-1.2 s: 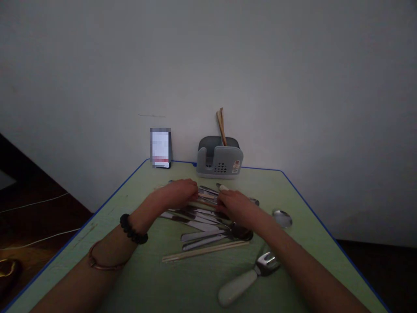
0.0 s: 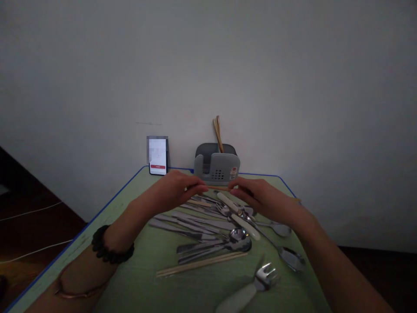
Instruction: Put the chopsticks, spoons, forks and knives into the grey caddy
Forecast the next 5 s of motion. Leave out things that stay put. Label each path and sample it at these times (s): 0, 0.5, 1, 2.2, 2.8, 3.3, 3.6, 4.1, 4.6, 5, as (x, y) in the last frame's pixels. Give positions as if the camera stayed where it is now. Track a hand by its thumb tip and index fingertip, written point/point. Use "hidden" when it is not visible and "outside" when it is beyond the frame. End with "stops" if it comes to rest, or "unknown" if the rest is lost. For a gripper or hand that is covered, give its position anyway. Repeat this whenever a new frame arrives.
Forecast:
brown wooden chopstick: (225, 188) (228, 186) (254, 187) (249, 173) (249, 111) (226, 138) (222, 139) hidden hidden hidden
left hand: (204, 187)/(202, 192) (204, 183)/(206, 181) (205, 191)/(201, 197) (205, 174)/(203, 178) (198, 163)/(199, 154) (195, 163)/(197, 157) (195, 164)/(198, 157) (197, 166)/(196, 154) (198, 217)/(195, 209) (200, 262)/(202, 251)
right hand: (233, 190)/(228, 192) (234, 187)/(232, 195) (234, 189)/(231, 189) (239, 173)/(237, 170) (245, 109)/(242, 112) (224, 140)/(224, 142) (224, 141)/(223, 144) (235, 154)/(234, 144) (238, 244)/(223, 218) (244, 234)/(231, 204)

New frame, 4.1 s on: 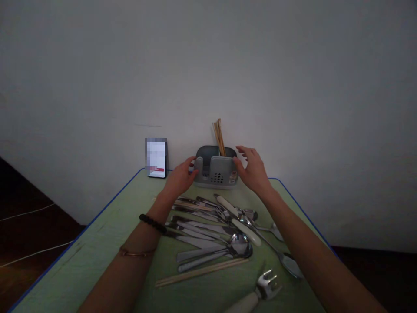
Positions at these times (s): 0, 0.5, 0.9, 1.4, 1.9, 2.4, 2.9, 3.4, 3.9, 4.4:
pair of pale wooden chopsticks: (194, 212) (194, 212) (194, 212) (194, 212) (196, 210) (197, 209) (199, 208) (211, 196) (219, 195) (219, 191)
pair of pale wooden chopsticks: (202, 272) (202, 272) (203, 271) (197, 231) stops
wide white-handled fork: (254, 297) (254, 297) (254, 297) (254, 297) (245, 280) (249, 253) stops
round steel soup spoon: (218, 254) (218, 254) (218, 254) (218, 254) (223, 248) (222, 244) stops
left hand: (196, 170)/(196, 157) (197, 223)/(194, 215) (200, 271)/(202, 259) (198, 233)/(204, 214) (201, 236)/(206, 203) (193, 209)/(196, 205) (191, 202)/(195, 204) (201, 200)/(196, 205) (198, 197)/(197, 200) (191, 192)/(188, 197)
right hand: (235, 158)/(234, 148) (239, 251)/(223, 224) (245, 240)/(231, 209) (236, 257)/(237, 212) (232, 261)/(233, 215) (234, 221)/(233, 200) (224, 209)/(223, 201) (238, 185)/(241, 193) (241, 189)/(244, 193) (254, 193)/(249, 191)

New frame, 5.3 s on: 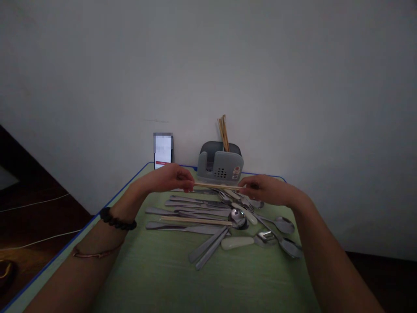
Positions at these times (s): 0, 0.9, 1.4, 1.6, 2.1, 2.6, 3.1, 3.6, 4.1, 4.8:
pair of pale wooden chopsticks: (215, 186) (215, 184) (237, 161) (256, 128) (237, 130) (227, 141) hidden hidden hidden hidden
left hand: (195, 185)/(192, 189) (201, 182)/(197, 186) (208, 159)/(206, 161) (209, 155)/(209, 144) (213, 168)/(215, 155) (212, 170)/(214, 160) (216, 180)/(216, 168) (217, 215)/(215, 195) (215, 211)/(212, 193) (204, 205)/(203, 190)
right hand: (239, 190)/(241, 196) (227, 187)/(224, 190) (240, 159)/(237, 162) (256, 129)/(253, 131) (236, 129)/(236, 129) (233, 145)/(233, 149) (238, 201)/(235, 193) (227, 220)/(225, 196) (232, 214)/(228, 195) (231, 214)/(227, 196)

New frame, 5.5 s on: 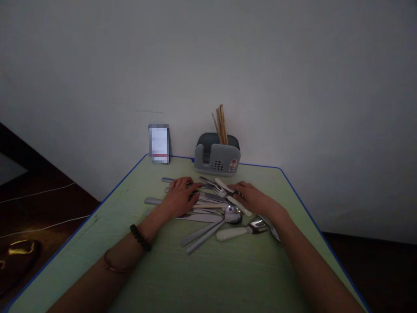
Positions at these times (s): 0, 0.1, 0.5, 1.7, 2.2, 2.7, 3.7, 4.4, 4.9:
pair of pale wooden chopsticks: (192, 205) (192, 205) (190, 204) (189, 197) (190, 196) (187, 195) (197, 169) (221, 172) (227, 172)
round steel soup spoon: (216, 228) (216, 228) (216, 228) (224, 227) (223, 230) (211, 242) stops
round steel soup spoon: (210, 227) (210, 227) (210, 227) (219, 231) (216, 234) stops
left hand: (197, 194)/(201, 184) (195, 192)/(201, 185) (201, 196)/(206, 192) (207, 201)/(208, 200) (205, 199)/(207, 196) (205, 195)/(206, 194) (219, 175)/(216, 178) (202, 172)/(202, 174) (206, 166)/(206, 162)
right hand: (235, 196)/(227, 187) (240, 193)/(234, 191) (245, 186)/(239, 184) (243, 210)/(241, 203) (241, 205)/(245, 213) (237, 216)/(238, 211) (253, 179)/(246, 184) (258, 177)/(254, 184) (246, 182)/(239, 187)

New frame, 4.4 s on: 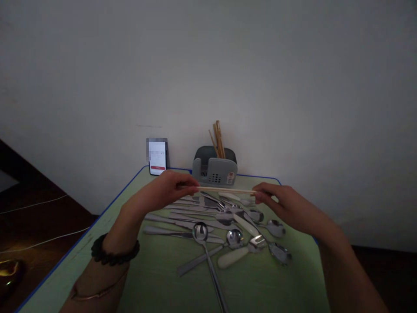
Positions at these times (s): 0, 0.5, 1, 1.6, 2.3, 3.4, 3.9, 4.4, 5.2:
pair of pale wooden chopsticks: (217, 190) (223, 189) (225, 193) (221, 192) (222, 192) (253, 150) (232, 142) (226, 153) (226, 154)
left hand: (199, 189)/(199, 190) (203, 183)/(203, 178) (208, 184)/(207, 178) (210, 180)/(207, 180) (210, 180)/(209, 183) (213, 149)/(209, 147) (223, 145)/(218, 141) (222, 146)/(218, 141) (207, 219)/(203, 213)
right hand: (254, 194)/(250, 199) (243, 198)/(236, 203) (237, 202)/(235, 210) (230, 206)/(232, 216) (226, 200)/(225, 205) (251, 147)/(247, 149) (231, 138)/(229, 140) (227, 151)/(227, 147) (236, 215)/(234, 203)

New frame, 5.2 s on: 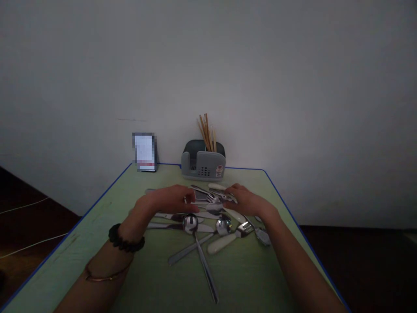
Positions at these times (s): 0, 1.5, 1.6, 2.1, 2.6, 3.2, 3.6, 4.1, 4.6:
white-handled fork: hidden hidden hidden (217, 194) (217, 194) (218, 195) (218, 195) (217, 195) (213, 185)
round steel soup spoon: (201, 252) (202, 215) (201, 214) (200, 215) (197, 212) (191, 206) (190, 208) (193, 209) (191, 214)
left hand: (197, 210)/(193, 204) (185, 207)/(189, 199) (184, 207)/(187, 200) (179, 207)/(187, 200) (179, 206)/(181, 201) (178, 202)/(179, 200) (180, 203)/(184, 194) (185, 201)/(189, 189) (201, 194)/(201, 197)
right hand: (226, 205)/(223, 194) (223, 203)/(220, 199) (224, 202)/(222, 198) (230, 205)/(224, 198) (231, 203)/(225, 195) (236, 209)/(230, 200) (233, 207)/(232, 199) (230, 201)/(231, 203) (220, 184)/(215, 182)

